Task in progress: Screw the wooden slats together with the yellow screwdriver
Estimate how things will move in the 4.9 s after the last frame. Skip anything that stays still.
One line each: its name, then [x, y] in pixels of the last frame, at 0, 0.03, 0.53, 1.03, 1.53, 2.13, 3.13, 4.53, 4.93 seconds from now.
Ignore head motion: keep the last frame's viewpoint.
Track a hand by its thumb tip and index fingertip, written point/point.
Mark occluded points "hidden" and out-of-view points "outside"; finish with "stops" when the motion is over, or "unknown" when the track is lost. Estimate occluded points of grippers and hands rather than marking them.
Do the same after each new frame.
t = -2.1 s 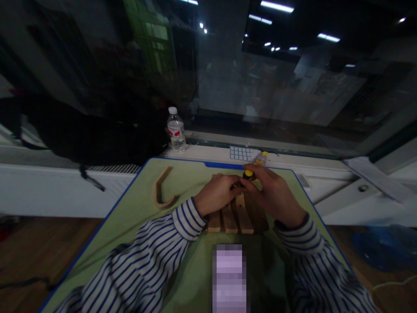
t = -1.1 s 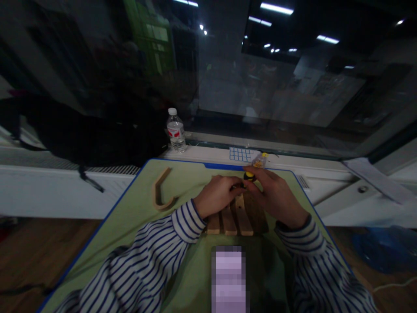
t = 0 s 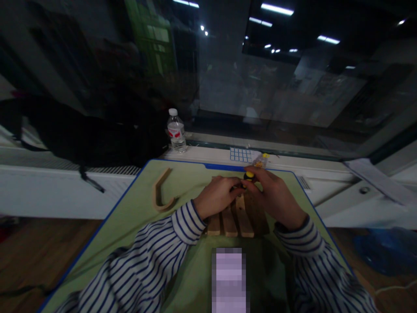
right hand: [246, 183]/[244, 171] [246, 183]/[244, 171] [246, 183]/[244, 167] [250, 181]/[240, 165] [250, 179]/[241, 169] [247, 179]/[240, 170] [253, 179]/[244, 158] [247, 180]/[243, 174] [246, 180]/[242, 173]

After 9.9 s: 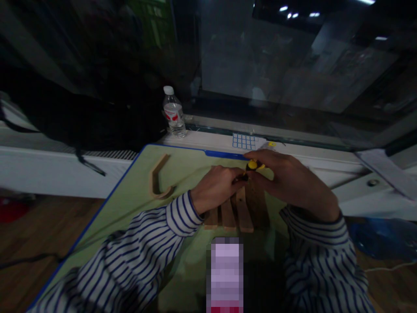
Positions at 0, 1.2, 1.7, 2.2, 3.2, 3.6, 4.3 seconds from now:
right hand: [252, 173]/[244, 157] [250, 172]/[248, 165] [252, 173]/[242, 157] [252, 170]/[244, 163] [247, 171]/[244, 161] [252, 171]/[242, 162] [247, 173]/[244, 166]

